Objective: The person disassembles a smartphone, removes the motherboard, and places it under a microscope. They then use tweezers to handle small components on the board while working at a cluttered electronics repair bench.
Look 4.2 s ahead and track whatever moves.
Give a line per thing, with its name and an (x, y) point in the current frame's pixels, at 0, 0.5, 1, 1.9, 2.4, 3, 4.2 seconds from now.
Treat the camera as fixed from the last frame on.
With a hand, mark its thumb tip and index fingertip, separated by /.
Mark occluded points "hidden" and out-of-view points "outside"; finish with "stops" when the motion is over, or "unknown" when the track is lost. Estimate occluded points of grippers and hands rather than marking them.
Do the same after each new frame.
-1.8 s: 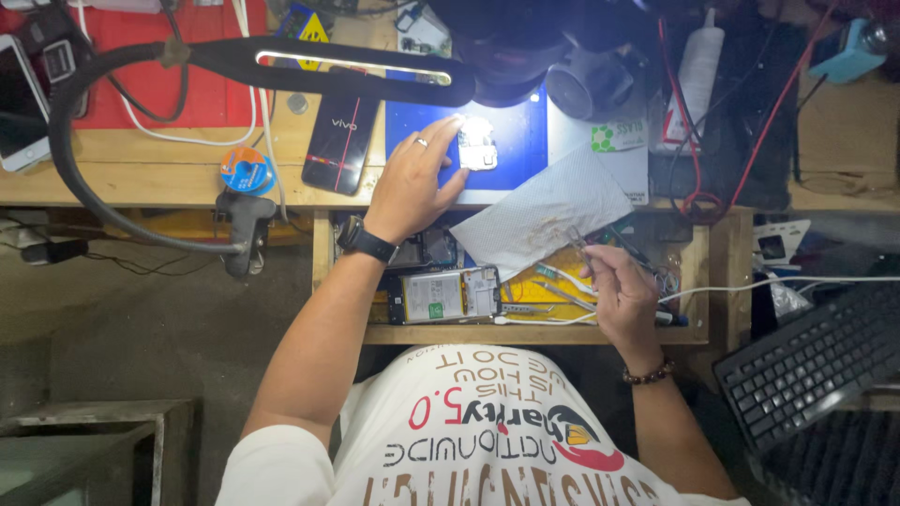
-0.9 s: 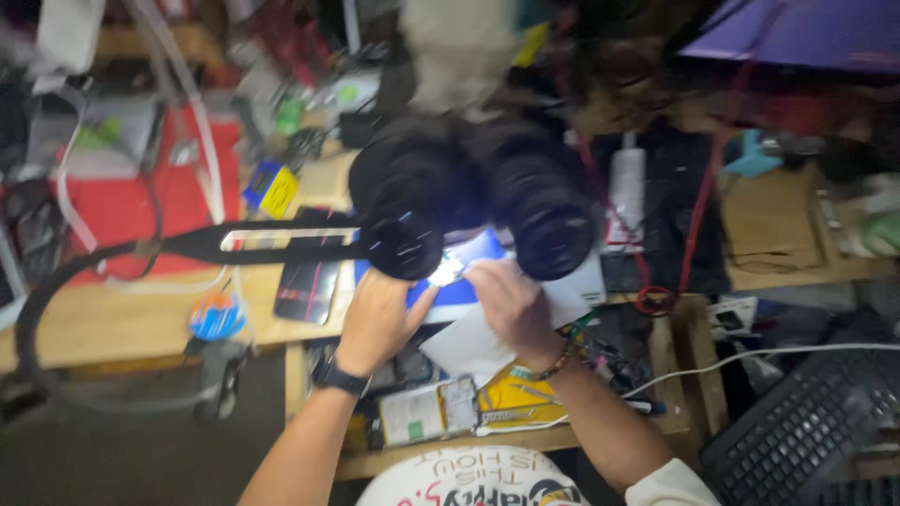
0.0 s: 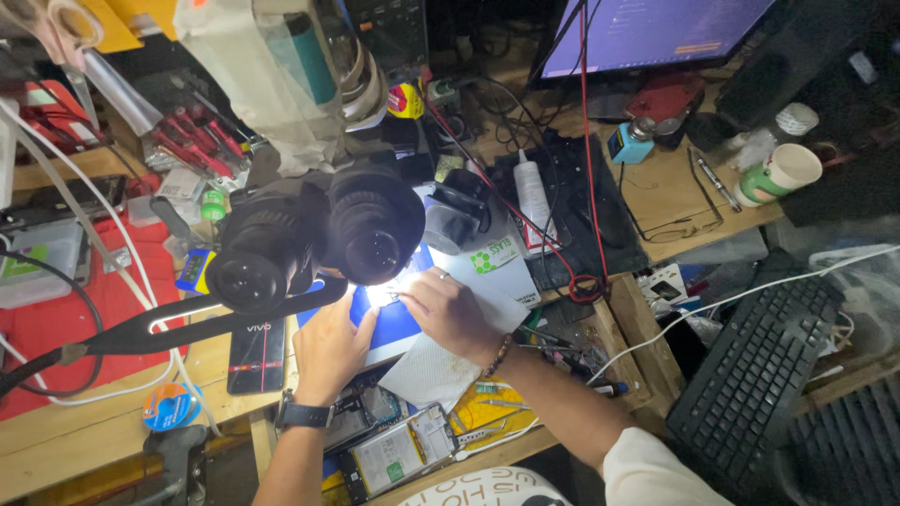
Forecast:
thin metal precision tool: (399, 294) hidden hidden hidden (491, 277) (487, 276) (497, 279)
left hand: (376, 313)/(356, 297) (375, 307)/(358, 295) (377, 306)/(360, 298) (376, 309)/(362, 305) (375, 313)/(357, 318) (374, 316)/(359, 317) (373, 317)/(355, 326)

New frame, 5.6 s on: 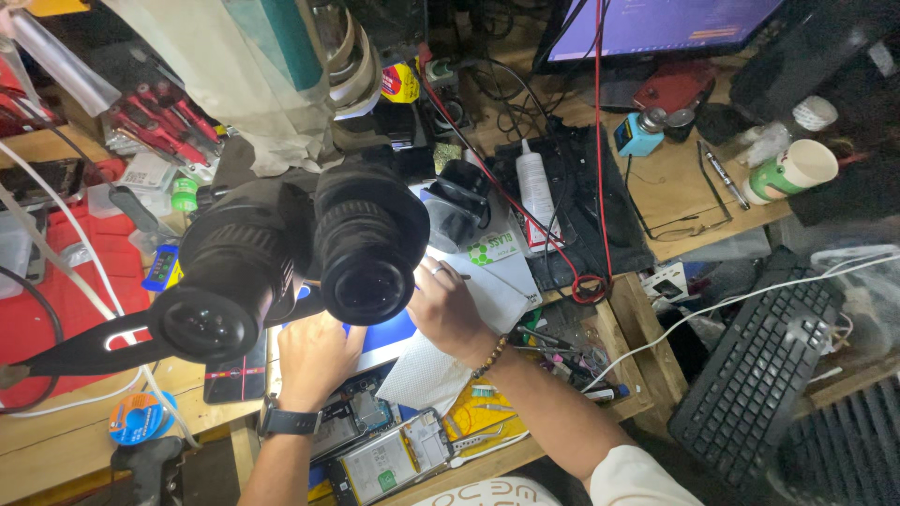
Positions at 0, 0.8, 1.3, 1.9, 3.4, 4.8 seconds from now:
small phone motherboard: hidden hidden hidden hidden (370, 288) (353, 310)
thin metal precision tool: (495, 275) (495, 275) (495, 274) (495, 274) (403, 277) hidden
left hand: (365, 313)/(345, 324) (365, 314)/(347, 323) (365, 314)/(347, 321) (365, 313)/(346, 322) (364, 308)/(341, 283) (345, 338)/(321, 300)
right hand: (407, 297)/(401, 283) (407, 297)/(401, 283) (407, 299)/(401, 285) (407, 299)/(402, 287) (411, 286)/(408, 273) (492, 393)/(491, 386)

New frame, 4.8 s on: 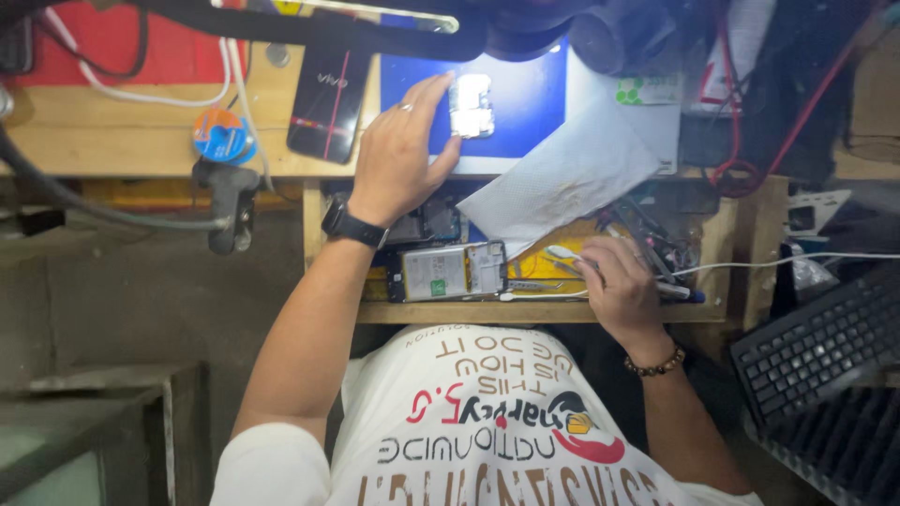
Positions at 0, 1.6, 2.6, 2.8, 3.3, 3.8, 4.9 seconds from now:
small phone motherboard: (472, 105) (464, 117) (459, 125) stops
teal and white toothbrush: (574, 257) hidden (574, 117) (577, 118) (575, 124) (581, 124) (585, 134)
left hand: (450, 138)/(441, 75) (455, 150)/(439, 79) (452, 160)/(433, 86) stops
right hand: (582, 259)/(585, 252) (770, 143)/(780, 119) (506, 140)/(474, 123) (505, 140)/(473, 124) (503, 142)/(471, 124) (505, 138)/(474, 120) (503, 145)/(474, 126)

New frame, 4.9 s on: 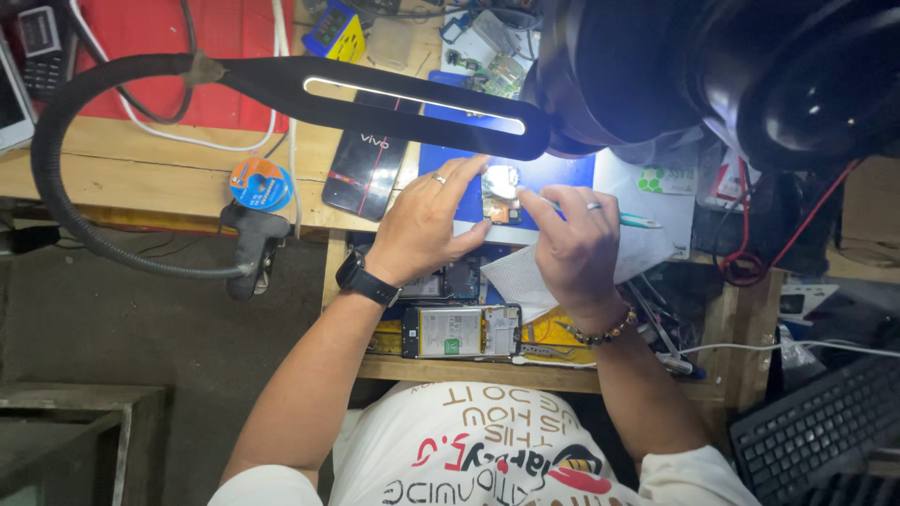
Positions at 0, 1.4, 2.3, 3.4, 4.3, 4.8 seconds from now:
small phone motherboard: (501, 194) (508, 194) (507, 188) (521, 170) hidden hidden
teal and white toothbrush: (619, 218) (556, 345) stops
left hand: (487, 224)/(486, 155) (499, 227)/(485, 154) (489, 208)/(492, 159) (498, 188)/(505, 155) (500, 168)/(497, 160) (518, 155)/(512, 145)
right hand: (539, 215)/(516, 195) (515, 251)/(534, 218) (522, 206)/(534, 181) (535, 195)/(544, 173) (547, 196)/(557, 169) (551, 196)/(563, 181)

